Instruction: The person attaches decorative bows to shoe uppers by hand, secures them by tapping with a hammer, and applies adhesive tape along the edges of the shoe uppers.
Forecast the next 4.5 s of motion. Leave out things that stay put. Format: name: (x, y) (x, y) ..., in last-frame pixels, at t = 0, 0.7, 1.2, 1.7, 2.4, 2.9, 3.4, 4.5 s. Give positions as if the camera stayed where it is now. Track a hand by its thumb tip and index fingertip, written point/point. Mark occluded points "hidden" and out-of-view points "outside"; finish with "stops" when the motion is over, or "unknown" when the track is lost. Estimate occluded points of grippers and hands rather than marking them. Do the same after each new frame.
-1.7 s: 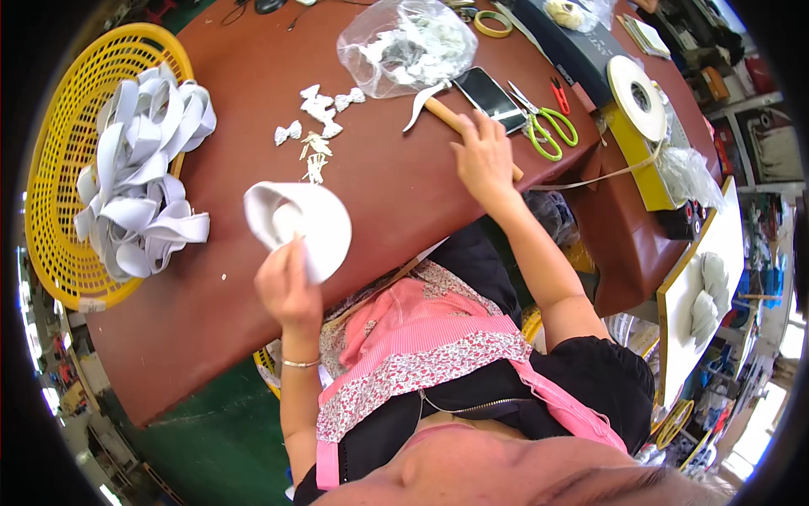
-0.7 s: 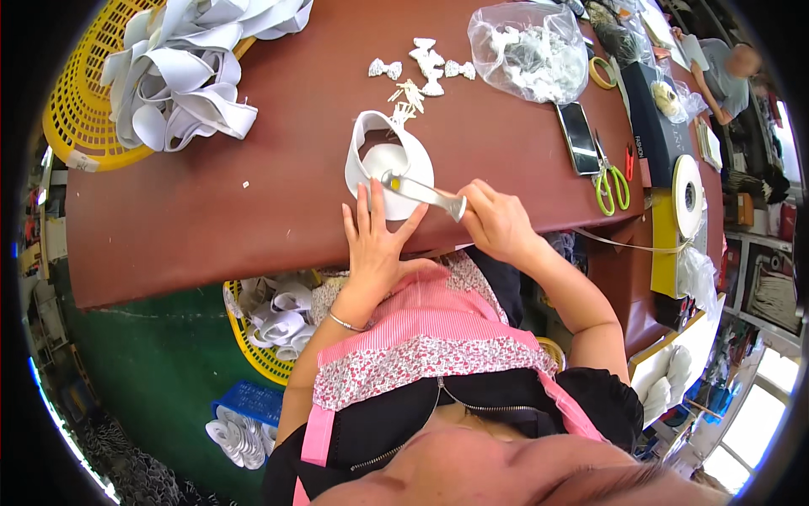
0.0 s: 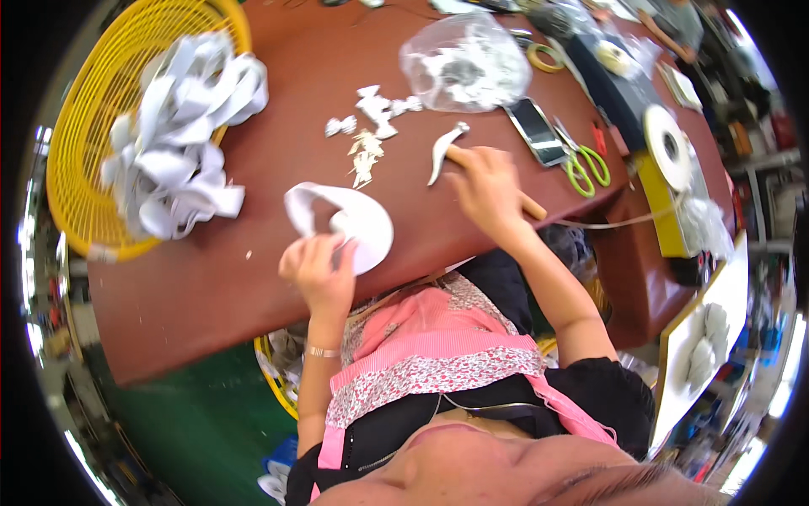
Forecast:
white shoe upper: (341, 225) (346, 247) stops
white adhesive tape strip: (607, 225) (576, 223) (589, 214) (529, 228) (541, 259) (544, 259) (567, 248) (556, 244)
left hand: (352, 244)/(341, 242) (352, 262)/(342, 261) (435, 285)/(432, 278) (403, 297)/(400, 288) (395, 294)/(395, 278) (398, 297)/(394, 283) (364, 279)/(356, 270) (371, 269)/(356, 269)
right hand: (447, 175)/(450, 151) (450, 304)/(436, 287) (459, 277)/(452, 267) (416, 288)/(414, 284) (413, 282)/(407, 277) (402, 277)/(397, 275) (384, 253)/(383, 250) (380, 255)/(378, 250)

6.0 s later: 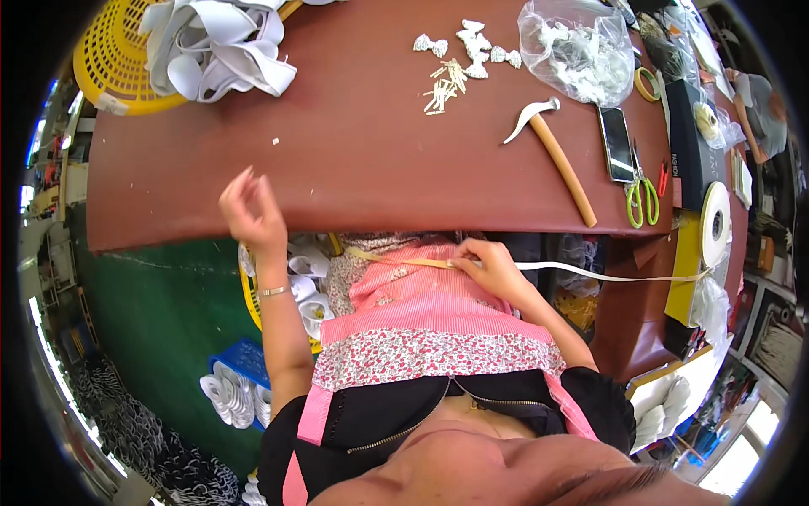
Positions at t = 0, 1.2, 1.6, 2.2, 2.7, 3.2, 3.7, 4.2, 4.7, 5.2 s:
white adhesive tape strip: (556, 266) (637, 260) stops
sparkly white bow: hidden (427, 167) (416, 153) (416, 153) (416, 153) (416, 153) (416, 153) (415, 162) stops
left hand: (265, 180)/(236, 170) (424, 175)/(421, 137) (481, 194)/(498, 171) (539, 211)/(553, 203) (526, 219)/(529, 199) (508, 211)/(510, 208) (493, 207)/(493, 205) (424, 185)/(421, 160) (415, 170)/(411, 152) (409, 179)/(409, 167)
right hand: (456, 263)/(458, 258) (443, 156)/(438, 167) (621, 112)/(620, 135) (618, 121)/(612, 130) (609, 119)/(600, 126) (610, 129)/(585, 131) (585, 120)/(557, 126) (447, 91)/(444, 85) (449, 94)/(453, 89) (462, 104)/(461, 103)

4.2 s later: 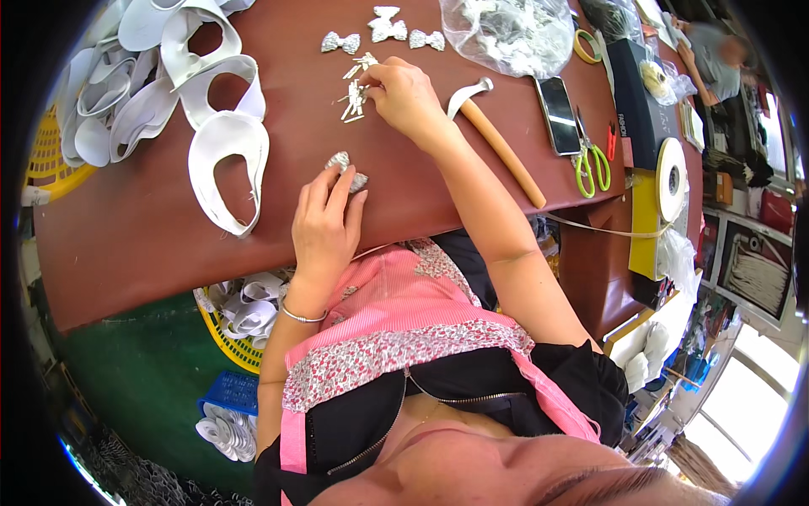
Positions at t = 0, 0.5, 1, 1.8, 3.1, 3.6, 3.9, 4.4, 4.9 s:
sparkly white bow: (346, 171) (349, 181) (345, 177) (355, 185) (362, 183) (365, 185) (366, 192) (373, 194) (376, 175)
left hand: (360, 192)/(352, 166) (348, 177)/(340, 160) (344, 188)/(341, 177) (350, 183)/(346, 162) (353, 183)/(348, 163) (355, 185)/(349, 165) (354, 190)/(350, 169) (356, 189)/(350, 177) (376, 194)/(371, 172)
right hand: (370, 87)/(367, 80) (373, 89)/(376, 83) (388, 98)/(387, 96) (379, 137)/(377, 129) (380, 186)/(382, 182) (379, 187)/(379, 185) (378, 190)/(380, 183) (380, 184)/(384, 177) (383, 178)/(378, 182)

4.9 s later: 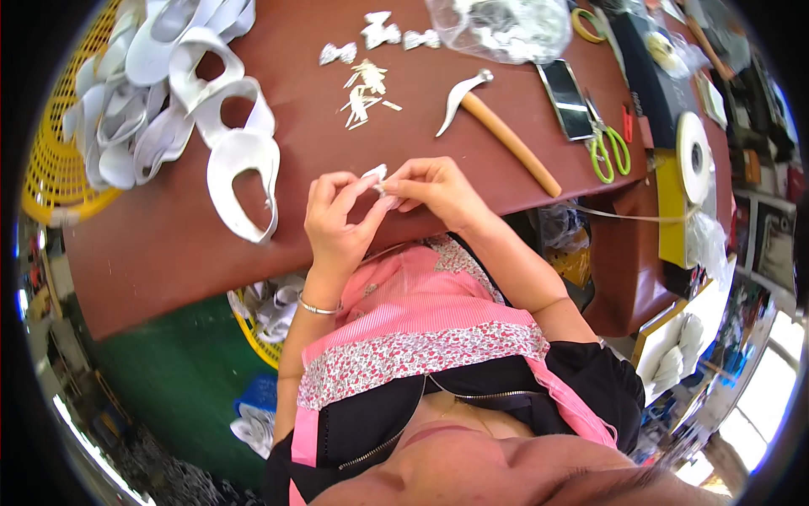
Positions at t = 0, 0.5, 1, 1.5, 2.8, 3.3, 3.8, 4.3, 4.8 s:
sparkly white bow: (379, 182) (374, 187) (375, 186) (378, 187) (375, 188) (385, 184) (385, 186) (389, 191) (390, 196)
black smartphone: (566, 100) (539, 88) (609, 48) (615, 43) (582, 51) stops
right hand: (387, 184)/(384, 188) (522, 100)/(555, 86) (580, 37)/(628, 54) (585, 37)/(631, 55) (456, 105)/(462, 97) (394, 177)/(398, 173) (394, 186)/(400, 185) (394, 191)/(394, 187) (393, 195)/(392, 195)

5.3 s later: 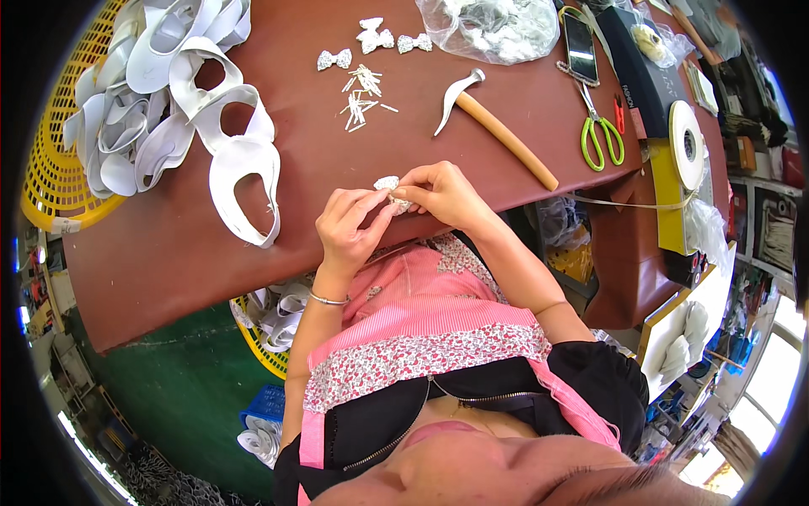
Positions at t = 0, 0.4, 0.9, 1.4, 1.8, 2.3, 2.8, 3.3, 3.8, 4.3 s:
sparkly white bow: (392, 194) (389, 192) (381, 184) (393, 205) (399, 201) (400, 206) (417, 205) (423, 181) (386, 220) (393, 211)
white shoe upper: (244, 187) (244, 187) (244, 187) (244, 187) (244, 187) (244, 187) (250, 192) (396, 226) (387, 235) (383, 230)
white shoe upper: (234, 116) (234, 116) (234, 116) (234, 116) (234, 116) (234, 116) (234, 116) (346, 158) (347, 155) (239, 172)
white shoe upper: (204, 75) (204, 75) (204, 75) (204, 75) (204, 75) (204, 75) (204, 75) (295, 129) (294, 127) (218, 141)
white shoe upper: hidden hidden hidden hidden (157, 55) (157, 55) (157, 55) (257, 103) (252, 99) (239, 85)
small white twist tie: (391, 199) (387, 197) (377, 188) (383, 205) (388, 203) (387, 206) hidden hidden hidden hidden
left hand: (390, 205)/(385, 190) (386, 202)/(383, 191) (374, 197)/(370, 183) (378, 214)/(375, 201) (383, 212)/(379, 200) (378, 211)/(379, 202) (244, 195)/(228, 176) (369, 217)/(354, 184) (358, 183)/(368, 152) (278, 197)/(276, 198)
right hand: (396, 191)/(397, 192) (393, 190)/(394, 190) (391, 194)/(385, 161) (395, 213)/(387, 198) (399, 208)/(396, 199) (399, 214)/(398, 203) (414, 206)/(415, 203) (414, 187)/(413, 180) (383, 226)/(384, 214) (388, 217)/(392, 204)

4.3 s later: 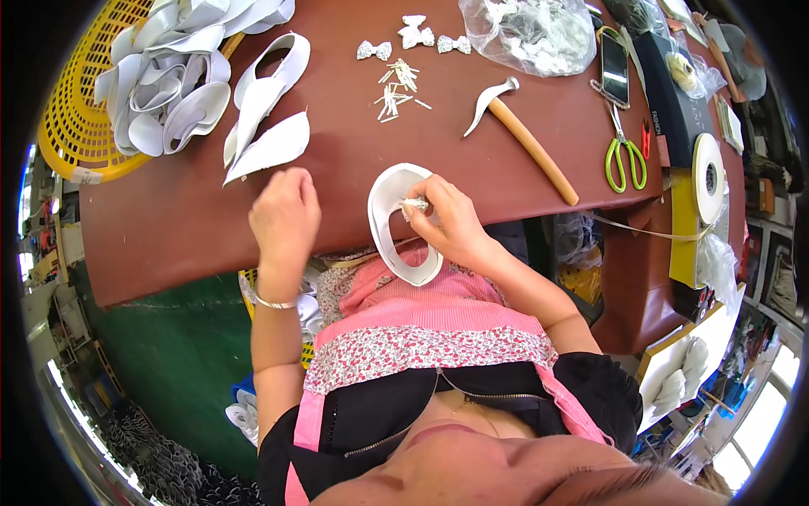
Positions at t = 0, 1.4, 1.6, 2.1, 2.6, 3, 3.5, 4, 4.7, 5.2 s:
sparkly white bow: (415, 205) (425, 212) (422, 224) (423, 230) (425, 229) (423, 229) (421, 230) (418, 229) (411, 233) (405, 234)
white shoe upper: (402, 223) (406, 234) (411, 232) (413, 239) (413, 239) (414, 240) (412, 237) (410, 239) (414, 241) (410, 249)
left hand: (303, 177)/(300, 177) (413, 256)/(408, 238) (398, 216)/(383, 192) (402, 232)/(401, 221) (404, 235)/(405, 229) (405, 236)/(408, 230) (404, 246)/(407, 224) (402, 244)/(402, 222) (425, 249)/(409, 222) (402, 242)/(398, 222)
right hand: (409, 210)/(414, 198) (418, 219)/(425, 208) (419, 230)/(425, 216) (421, 239)/(426, 227) (420, 236)/(425, 224) (419, 234)/(424, 224) (418, 236)/(422, 224) (416, 237)/(422, 222) (418, 228)/(425, 225) (426, 239)/(428, 223)

